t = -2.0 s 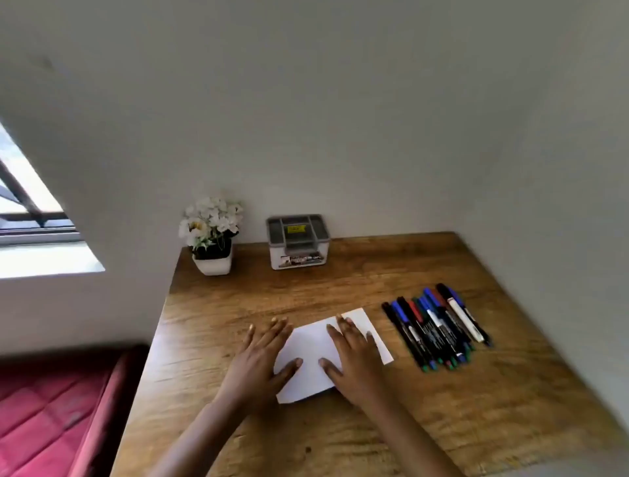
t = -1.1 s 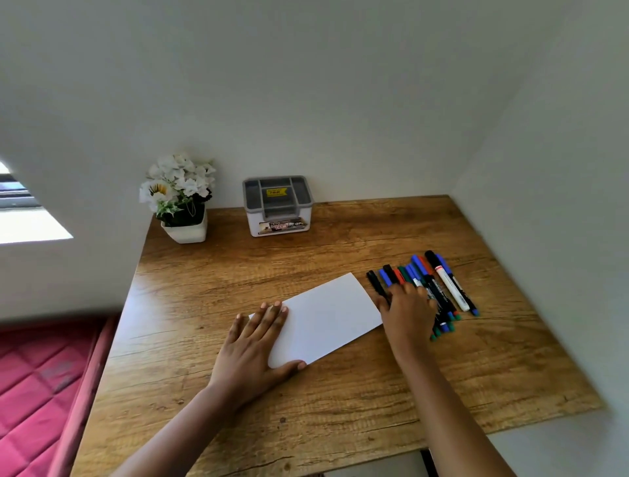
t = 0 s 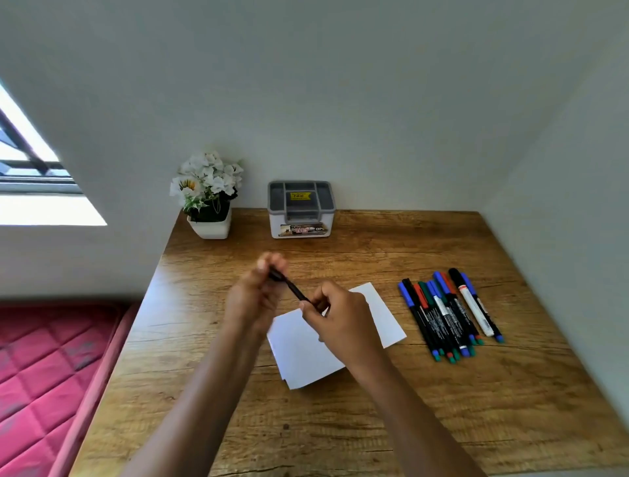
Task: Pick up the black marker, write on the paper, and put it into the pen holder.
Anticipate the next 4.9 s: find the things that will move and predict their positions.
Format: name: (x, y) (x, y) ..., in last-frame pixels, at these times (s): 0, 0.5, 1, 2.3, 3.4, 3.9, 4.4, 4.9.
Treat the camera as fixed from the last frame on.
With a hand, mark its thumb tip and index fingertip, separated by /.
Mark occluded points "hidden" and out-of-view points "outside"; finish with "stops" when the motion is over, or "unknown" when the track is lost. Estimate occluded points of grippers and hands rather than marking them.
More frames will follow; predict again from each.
black marker with green end: (303, 299) (338, 299) (307, 322) (299, 323) (304, 319) (309, 317) (309, 318) (323, 312)
left hand: (262, 260)/(271, 256) (246, 323)/(262, 313) (273, 354)/(270, 334) (276, 356)/(266, 327) stops
right hand: (302, 302)/(310, 308) (329, 298)/(312, 290) (282, 317)/(281, 314) (272, 323)/(273, 323) (277, 322)/(277, 320) (279, 322)/(279, 320) (281, 323)/(281, 320) (290, 313)/(290, 312)

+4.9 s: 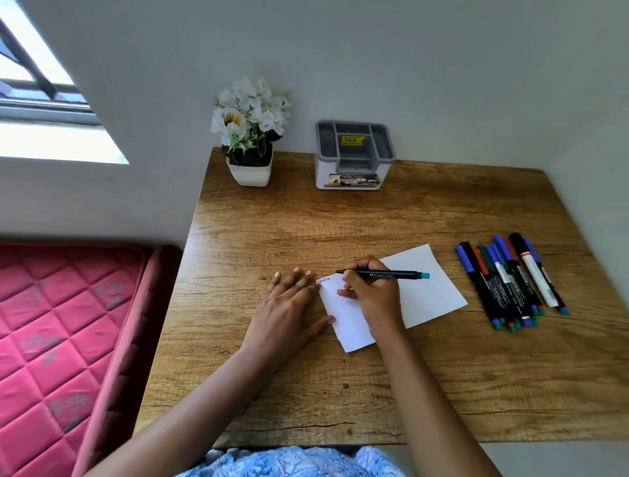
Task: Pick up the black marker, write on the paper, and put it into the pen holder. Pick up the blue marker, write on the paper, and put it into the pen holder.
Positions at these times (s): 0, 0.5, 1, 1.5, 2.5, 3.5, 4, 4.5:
black marker with green end: (384, 274) (397, 274) (378, 281) (345, 261) (362, 211) (327, 136) stops
blue marker: (478, 286) (478, 286) (478, 286) (478, 286) (478, 286) (478, 286) (472, 271) (457, 248)
left hand: (332, 318)/(315, 284) (287, 305)/(298, 293) (282, 243)/(293, 242) (288, 225)/(292, 216) (301, 253)/(296, 230) (309, 256)/(302, 234) (339, 309)/(311, 244) (339, 308)/(315, 247)
right hand: (345, 273)/(345, 272) (354, 266)/(358, 262) (344, 268)/(350, 266) (323, 257)/(333, 260) (357, 211)/(357, 193) (363, 191)/(364, 185) (469, 275)/(482, 268) (451, 241)/(461, 241)

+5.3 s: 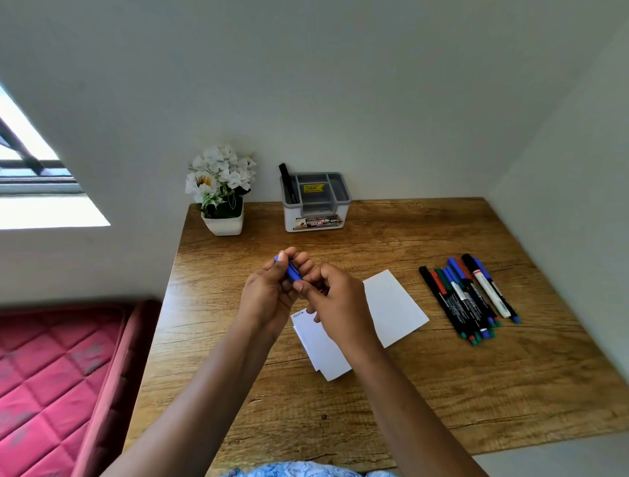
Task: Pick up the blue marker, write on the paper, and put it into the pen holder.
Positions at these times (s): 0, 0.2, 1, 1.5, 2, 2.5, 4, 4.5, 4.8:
blue marker: (310, 287) (312, 289) (373, 271) (338, 313) (340, 304) (340, 306) (343, 305) stops
left hand: (284, 254)/(297, 252) (282, 258)/(294, 257) (288, 348)/(300, 326) (300, 347)/(301, 329) (316, 354)/(300, 322) stops
right hand: (296, 281)/(303, 285) (297, 282)/(303, 288) (349, 284)/(340, 273) (312, 315)/(312, 310) (311, 311)/(314, 309) (311, 311)/(314, 311) (314, 309)/(316, 308) stops

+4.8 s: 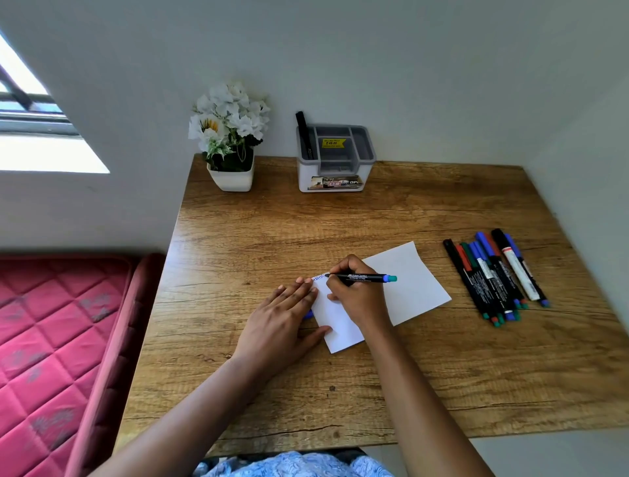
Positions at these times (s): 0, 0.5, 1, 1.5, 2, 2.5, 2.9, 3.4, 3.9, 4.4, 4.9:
blue marker: (363, 277) (384, 271) (380, 267) (385, 258) (362, 256) (348, 250) (343, 259) (337, 120) (307, 134) stops
left hand: (328, 324)/(311, 286) (329, 325)/(315, 282) (297, 306)/(300, 294) (291, 233)/(301, 233) (315, 231)/(334, 233) (308, 226)/(327, 231) (322, 239)/(329, 235) (316, 289)/(300, 243) (315, 288)/(299, 242) (321, 288)/(301, 242) (323, 297)/(300, 244)
right hand: (328, 277)/(332, 275) (341, 269)/(341, 267) (339, 264)/(341, 258) (357, 247)/(361, 246) (337, 252)/(340, 247) (348, 254)/(340, 238) (341, 255)/(335, 241) (332, 128)/(338, 123) (315, 148)/(318, 141) (417, 247)/(421, 240) (457, 266)/(467, 264)

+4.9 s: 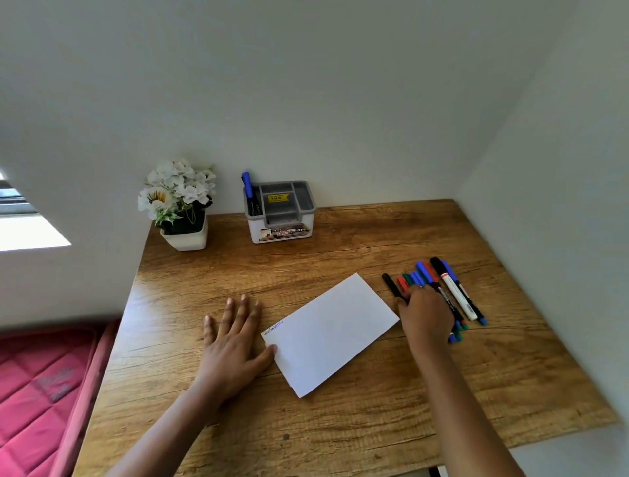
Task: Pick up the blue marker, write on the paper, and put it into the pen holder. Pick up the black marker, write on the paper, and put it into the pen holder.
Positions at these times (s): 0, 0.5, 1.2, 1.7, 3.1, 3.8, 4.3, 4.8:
black marker with green end: (401, 298) (341, 303) (322, 309) (346, 321) (311, 315) stops
left hand: (273, 343)/(250, 294) (292, 295)/(296, 282) (282, 276)/(290, 271) (230, 265)/(239, 259) (312, 375)/(284, 339) stops
right hand: (400, 296)/(409, 293) (318, 304)/(327, 301) (297, 304)/(306, 304) (320, 303)/(319, 297) (289, 325)/(289, 322) stops

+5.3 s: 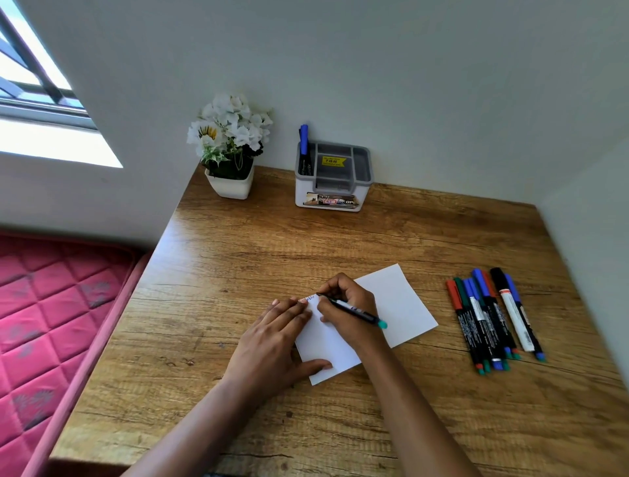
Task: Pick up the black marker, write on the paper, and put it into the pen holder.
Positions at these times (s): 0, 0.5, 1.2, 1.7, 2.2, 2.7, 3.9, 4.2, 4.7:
black marker with green end: (353, 311) (353, 300) (355, 299) (357, 299) (365, 283) (357, 301) (397, 279) (373, 273) (356, 277)
left hand: (330, 358)/(306, 313) (331, 358)/(306, 313) (331, 357)/(306, 314) (330, 357)/(306, 314) (330, 357)/(305, 316) (328, 356)/(305, 316) (293, 256)/(300, 244) (309, 254)/(318, 243) (308, 252)/(323, 236)
right hand: (319, 297)/(321, 295) (316, 300)/(318, 298) (319, 298)/(321, 296) (320, 298)/(322, 296) (329, 279)/(328, 290) (321, 300)/(323, 298) (364, 264)/(363, 267) (353, 266)/(356, 270) (359, 270)/(347, 259)

